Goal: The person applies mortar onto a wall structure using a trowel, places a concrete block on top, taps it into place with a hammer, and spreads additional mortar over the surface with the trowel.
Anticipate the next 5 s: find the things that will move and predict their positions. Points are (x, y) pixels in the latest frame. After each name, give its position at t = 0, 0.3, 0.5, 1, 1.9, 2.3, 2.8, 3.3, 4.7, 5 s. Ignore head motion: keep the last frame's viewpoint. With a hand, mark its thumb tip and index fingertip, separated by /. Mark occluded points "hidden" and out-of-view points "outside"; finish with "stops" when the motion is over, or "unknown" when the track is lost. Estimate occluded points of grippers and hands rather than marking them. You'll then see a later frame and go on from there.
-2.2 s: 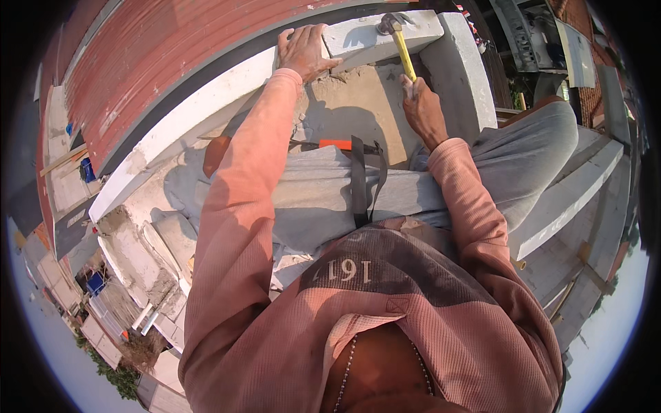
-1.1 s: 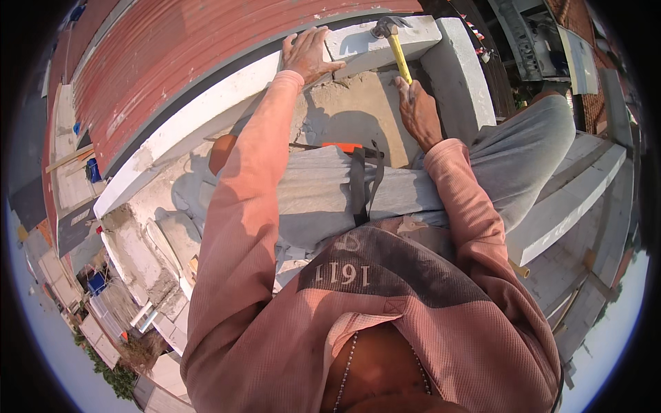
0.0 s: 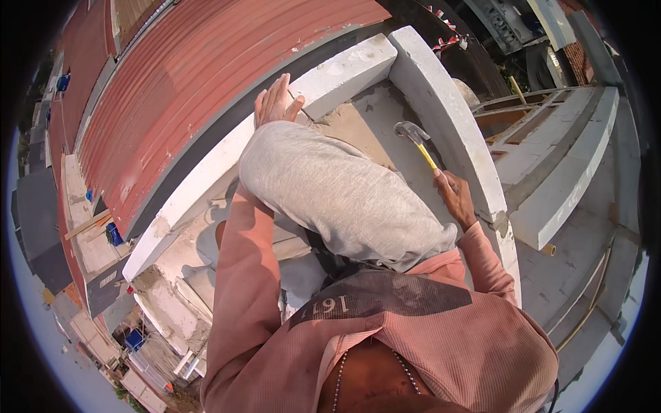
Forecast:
claw hammer with yellow handle: (422, 149) (410, 154) (402, 157) (385, 163) stops
left hand: (305, 101)/(287, 77) (307, 96)/(288, 75) (317, 101)/(292, 75) (318, 110)/(295, 77) (288, 136)/(248, 109) (187, 320)/(181, 323) (248, 332)/(241, 327) (204, 291)/(195, 289) (220, 324)/(213, 324) (299, 367)/(307, 354)
right hand: (439, 171)/(441, 188) (418, 175)/(425, 176) (425, 175)/(430, 175) (408, 24)/(401, 18) (353, 62)/(346, 38) (317, 26)/(322, 17) (354, 163)/(354, 152) (398, 229)/(395, 216) (391, 128)/(395, 139) (358, 85)/(364, 79)

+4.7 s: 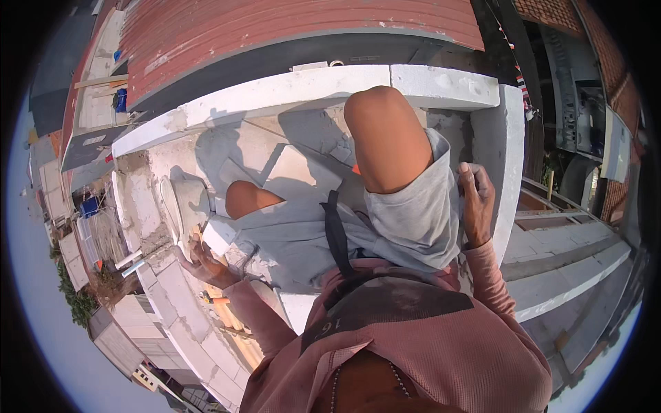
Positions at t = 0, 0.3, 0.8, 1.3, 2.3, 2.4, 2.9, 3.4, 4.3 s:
mortar bucket: (249, 306) (249, 306) (257, 305) (215, 292) (261, 185) (259, 185) (256, 193) (264, 191) (262, 184)
trowel with orange handle: (223, 297) (223, 297) (223, 297) (209, 264) (308, 154) (310, 162) (353, 144) (348, 120) (394, 126)
left hand: (193, 249)/(185, 243) (241, 317)/(252, 306) (260, 309)/(261, 299) (240, 322)/(239, 316) (257, 228)/(257, 219) (252, 230)/(256, 222) (254, 233)/(257, 226) (262, 232)/(254, 219) (246, 230)/(244, 219)
right hand: (466, 167)/(460, 177) (473, 118)/(475, 112) (460, 88)/(465, 83) (270, 155)/(258, 141) (351, 167)/(330, 152) (356, 172)/(332, 160) (393, 172)/(374, 150) (387, 136)/(377, 122) (422, 156)/(411, 131)

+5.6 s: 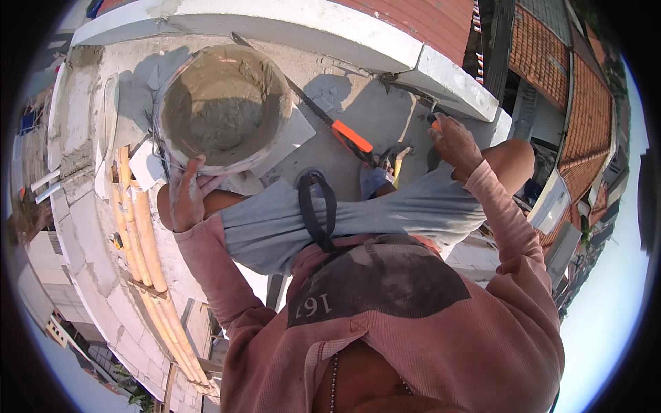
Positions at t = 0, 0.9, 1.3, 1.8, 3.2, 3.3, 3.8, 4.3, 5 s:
mortar bucket: (224, 108) (209, 103) (195, 106) (194, 105) (205, 109) (207, 106) (212, 108) (210, 112) (226, 105)
trowel with orange handle: (423, 100) (489, 172) (432, 128) (383, 98) (416, 119) (424, 125) (445, 151) (436, 157) (435, 172)
left hand: (195, 162)/(191, 147) (177, 151)/(172, 138) (166, 150)/(169, 140) (174, 152)/(176, 143) (187, 157)/(188, 147) (187, 155)/(188, 146) (187, 155)/(181, 143) (184, 158)/(172, 137) (191, 135)/(191, 128)
right hand: (433, 130)/(438, 120) (510, 202)/(493, 197) (426, 137)/(415, 141) (371, 102)/(360, 106) (406, 143)/(412, 139) (416, 147)/(422, 144) (429, 162)/(433, 164) (417, 155)/(412, 161) (419, 176)/(416, 182)

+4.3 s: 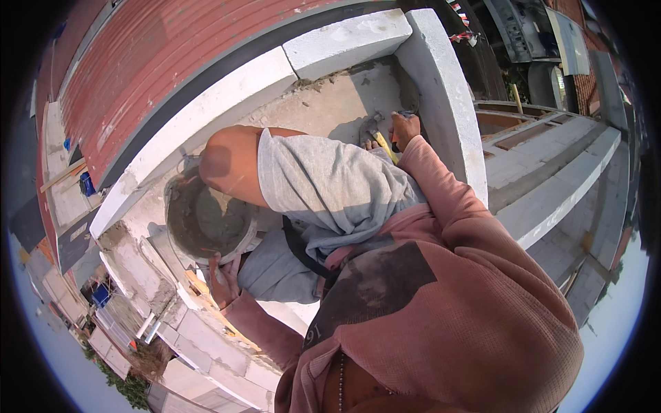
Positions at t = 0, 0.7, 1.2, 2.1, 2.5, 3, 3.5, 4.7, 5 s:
mortar bucket: (211, 217) (215, 207) (218, 201) (227, 204) (228, 203) stops
trowel with orange handle: (410, 99) (418, 113) (455, 43) (259, 176) (248, 189) (252, 175) (274, 175) (312, 52) (356, 50)
left hand: (214, 258)/(202, 249) (206, 244)/(207, 236) (227, 251)/(212, 241) (228, 235)/(212, 225) (229, 238)/(219, 227) (234, 243)/(227, 231) (219, 238)/(215, 226) (211, 241)/(209, 234) (216, 243)/(214, 236)
right hand: (393, 111)/(394, 120) (408, 129)/(410, 136) (470, 98)/(460, 95) (282, 175)/(287, 158) (277, 187)/(278, 177) (282, 170)/(281, 156) (296, 147)/(307, 154) (344, 47)/(364, 56) (387, 54)/(399, 74)

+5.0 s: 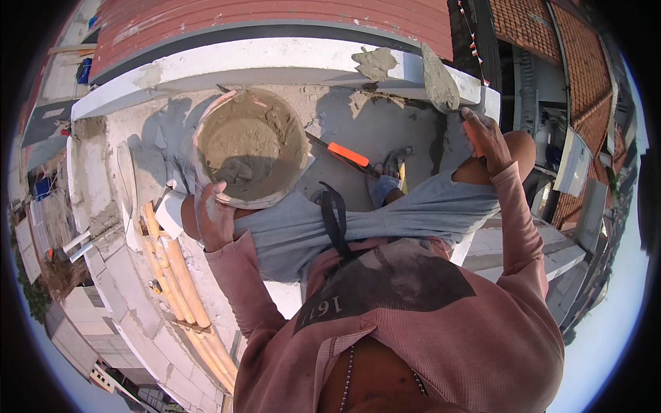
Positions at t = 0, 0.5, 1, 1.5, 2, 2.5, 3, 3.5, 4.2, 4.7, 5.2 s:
mortar bucket: (250, 148) (251, 146) (252, 146) (252, 147) (254, 145) (252, 148) (243, 149) (251, 141) (258, 146) (255, 147) (263, 138)
trowel with orange handle: (445, 93) (424, 81) (425, 87) (363, 80) (428, 93) (298, 80) (429, 94) (278, 104) (290, 131) (304, 146) (528, 97)
left hand: (217, 187)/(215, 179) (230, 198)/(221, 180) (235, 197)/(219, 181) (233, 191)/(214, 178) (234, 194)/(226, 182) (235, 195)/(227, 182) (218, 187)/(220, 175) (217, 166)/(215, 152) (226, 146)/(222, 131) (229, 184)/(201, 166) (236, 177)/(213, 162)
right hand: (467, 111)/(463, 129) (445, 110)/(447, 96) (445, 110)/(448, 109) (370, 99)/(373, 115) (447, 109)/(434, 122) (308, 96)/(314, 114) (431, 108)/(428, 122) (307, 115)/(317, 135) (320, 138)/(317, 134) (342, 147)/(348, 157) (562, 130)/(550, 134)

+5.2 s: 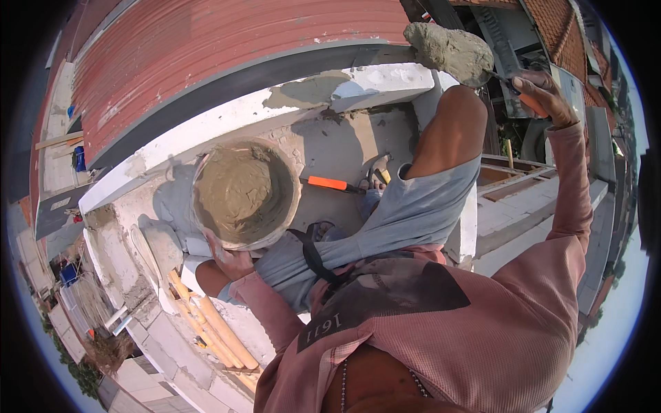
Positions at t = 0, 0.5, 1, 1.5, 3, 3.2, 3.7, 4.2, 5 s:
mortar bucket: (245, 193) (231, 200) (233, 196) (229, 198) (224, 199) (226, 198) (234, 193) (237, 193) (258, 187)
trowel with orange handle: (470, 63) (466, 89) (460, 93) (435, 93) (468, 98) (477, 106) (448, 96) (450, 101) (322, 142)
left hand: (233, 234)/(209, 226) (215, 233)/(201, 226) (213, 239)/(207, 219) (200, 236)/(203, 226) (199, 235)/(197, 225) (210, 234)/(195, 225) (202, 225)/(203, 214) (211, 228)/(207, 216) (241, 219)/(230, 206)
right hand: (517, 82)/(509, 91) (476, 118)/(480, 110) (451, 122)/(458, 122) (423, 118)/(432, 119) (452, 113)/(452, 118) (467, 127)/(462, 131) (433, 114)/(440, 121) (450, 113)/(441, 120) (375, 150)/(362, 134)

